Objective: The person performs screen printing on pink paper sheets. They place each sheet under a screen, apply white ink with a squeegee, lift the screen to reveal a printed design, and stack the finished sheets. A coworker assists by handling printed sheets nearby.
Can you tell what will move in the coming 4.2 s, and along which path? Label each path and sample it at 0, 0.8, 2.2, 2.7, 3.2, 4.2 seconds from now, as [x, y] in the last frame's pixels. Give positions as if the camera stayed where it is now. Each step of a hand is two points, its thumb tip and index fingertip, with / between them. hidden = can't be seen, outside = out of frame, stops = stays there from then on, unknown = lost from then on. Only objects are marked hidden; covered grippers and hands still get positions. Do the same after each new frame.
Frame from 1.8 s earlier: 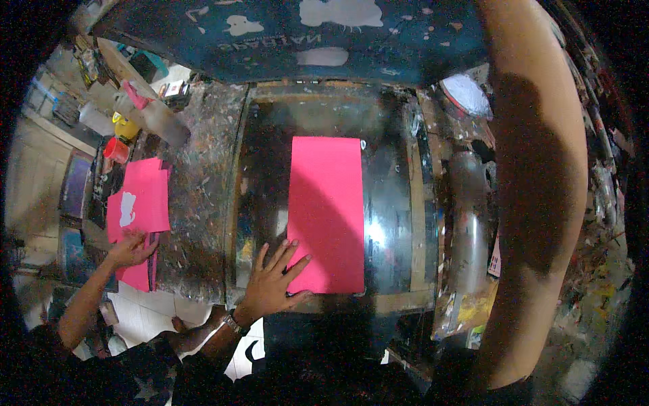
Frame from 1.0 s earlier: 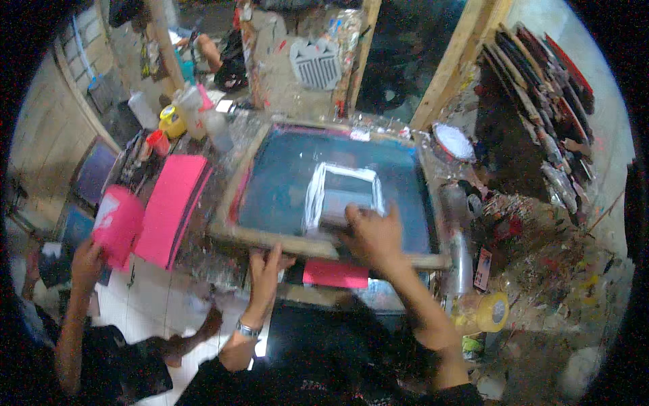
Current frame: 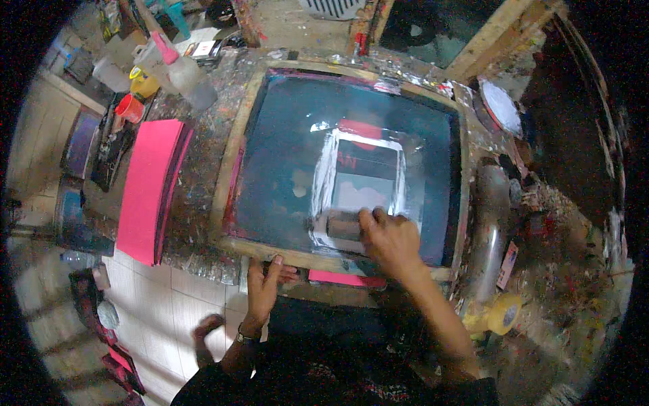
wooden screen printing frame with blue mesh: [343, 167] [358, 73] outside [425, 24] [393, 22] [353, 168]
small wooden squeegee: [353, 225] [459, 24] hidden hidden hidden [359, 218]
left hand: [278, 256]/[279, 256] [297, 140]/[287, 131] [440, 35]/outside [335, 143]/[325, 109] [331, 276]/[336, 238] [283, 253]/[274, 246]
right hand: [366, 231]/[367, 216] [421, 33]/[484, 24] unknown

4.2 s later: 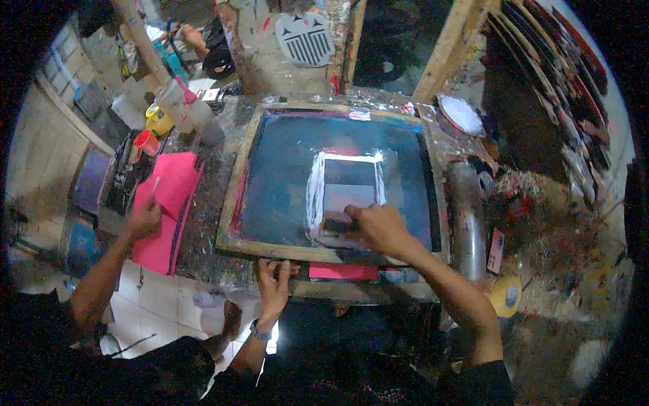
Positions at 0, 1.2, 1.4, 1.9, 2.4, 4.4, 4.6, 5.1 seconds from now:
wooden screen printing frame with blue mesh: [337, 183] [333, 187] [335, 179] [316, 150] [330, 82] [347, 84] [340, 168] [333, 185]
small wooden squeegee: [347, 223] [344, 242] [344, 239] [371, 132] [372, 17] [362, 15] [355, 187] [350, 228]
pink paper sheet: [343, 271] [343, 271] [343, 271] [343, 271] [349, 180] hidden hidden hidden
left hand: [286, 261]/[278, 256] [282, 265]/[284, 265] [277, 262]/[279, 261] [295, 190]/[284, 184] [314, 155]/[307, 164] [333, 278]/[330, 239] [275, 222]/[263, 207] [287, 261]/[288, 264]
right hand: [345, 235]/[351, 217] [355, 246]/[352, 236] [347, 247]/[353, 229] [351, 145]/[395, 126] [352, 23]/[396, 18] [346, 8]/[389, 10] [342, 191]/[368, 167] [360, 236]/[352, 226]

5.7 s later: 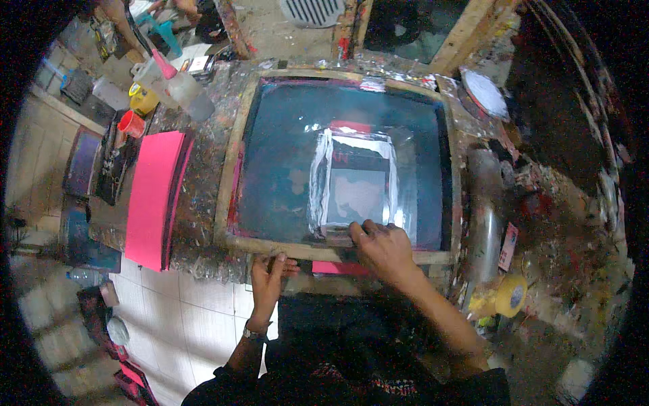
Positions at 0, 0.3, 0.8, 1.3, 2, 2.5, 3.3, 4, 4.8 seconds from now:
wooden screen printing frame with blue mesh: [343, 165] [347, 163] [349, 175] [357, 46] [365, 27] [369, 18] [343, 169] [338, 161] [345, 163]
small wooden squeegee: [348, 234] [355, 229] [379, 208] hidden hidden hidden [354, 216] [356, 210] [360, 231]
pink paper sheet: [340, 268] [340, 268] [340, 268] [358, 213] [158, 190] stops
left hand: [281, 253]/[283, 252] [272, 249]/[271, 249] [350, 274]/[342, 242] [327, 165]/[329, 138] [249, 237]/[229, 205] [334, 272]/[336, 239] [280, 240]/[281, 235] [286, 254]/[290, 254] [278, 250]/[277, 248]
right hand: [360, 237]/[362, 227] [349, 241]/[366, 219] [360, 219]/[404, 202] outside unknown

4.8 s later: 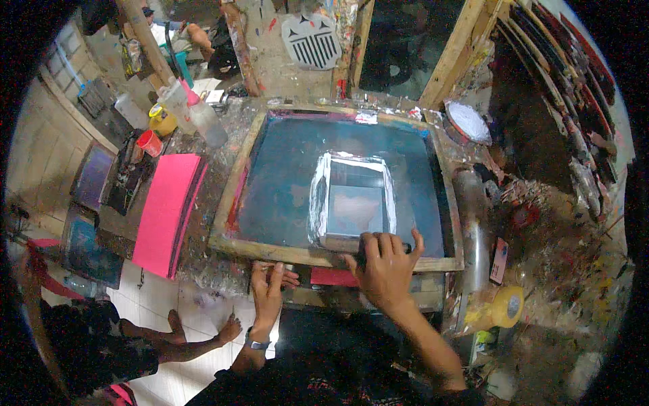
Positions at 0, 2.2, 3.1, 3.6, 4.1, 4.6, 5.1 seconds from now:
wooden screen printing frame with blue mesh: [340, 186] hidden [339, 189] [333, 189] [335, 189] [339, 187] [330, 151]
small wooden squeegee: [353, 244] hidden [343, 237] [349, 200] [350, 161] [349, 248] [374, 136]
left hand: [279, 263]/[278, 263] [337, 287]/[337, 251] [279, 263]/[274, 258] [281, 266]/[282, 268] [280, 269]/[281, 270] [274, 259]/[277, 263] [295, 212]/[283, 201]

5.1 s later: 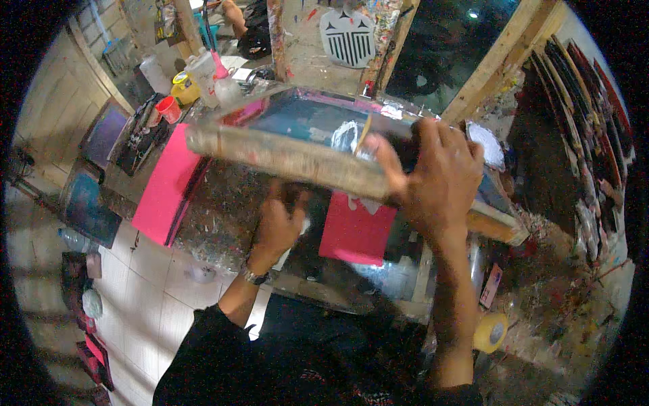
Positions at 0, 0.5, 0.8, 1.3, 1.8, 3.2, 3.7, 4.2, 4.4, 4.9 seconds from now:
wooden screen printing frame with blue mesh: [350, 147] [390, 77] [351, 73] [368, 58] [391, 57] hidden hidden hidden [385, 78] [350, 190]
small wooden squeegee: [396, 140] hidden hidden hidden hidden hidden hidden hidden hidden [356, 217]
pink paper sheet: [359, 223] [359, 223] [357, 240] [142, 171] stops
pink paper sheet: hidden hidden hidden hidden [177, 174] [352, 220] [357, 218] [360, 216] [339, 272] [339, 272]
bunch of pink paper sheets: hidden hidden hidden hidden [182, 177] [351, 222] [356, 220] [359, 218] [338, 274] [338, 274]
left hand: [302, 201]/[293, 189] [344, 263]/[345, 238] [336, 194]/[332, 181] [125, 201]/[124, 199] [199, 190]/[185, 179] [318, 282]/[326, 252] [316, 279]/[329, 252] [319, 278]/[329, 251] [323, 276]/[332, 250] [276, 241]/[273, 236]
right hand: [373, 144]/[417, 135] outside/[449, 26] outside/[434, 8] [430, 1]/[448, 0] outside/[461, 0] unknown

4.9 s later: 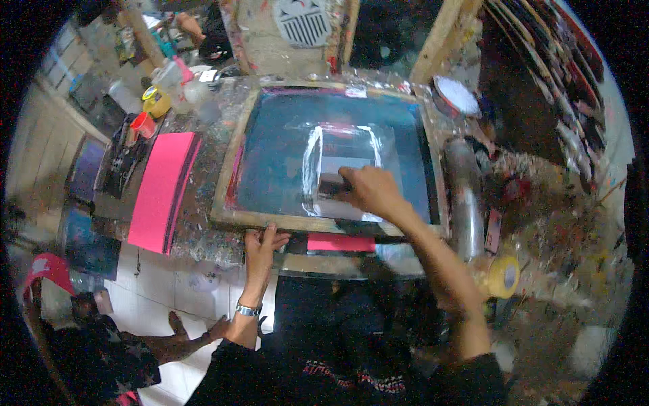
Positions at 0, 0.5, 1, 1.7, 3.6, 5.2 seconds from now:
wooden screen printing frame with blue mesh: [333, 160] [325, 161] [328, 161] [333, 148] [343, 46] [327, 169]
small wooden squeegee: [343, 185] [339, 140] [341, 123] [345, 199] hidden [335, 218]
left hand: [270, 224]/[268, 221] [274, 236]/[272, 235] [273, 241]/[272, 241] [256, 224]/[257, 228] [335, 253]/[334, 219] [274, 245]/[274, 245]
right hand: [337, 195]/[347, 178] [338, 152]/[343, 138] [340, 134]/[345, 122] [337, 206]/[359, 187] outside [351, 217]/[351, 204]

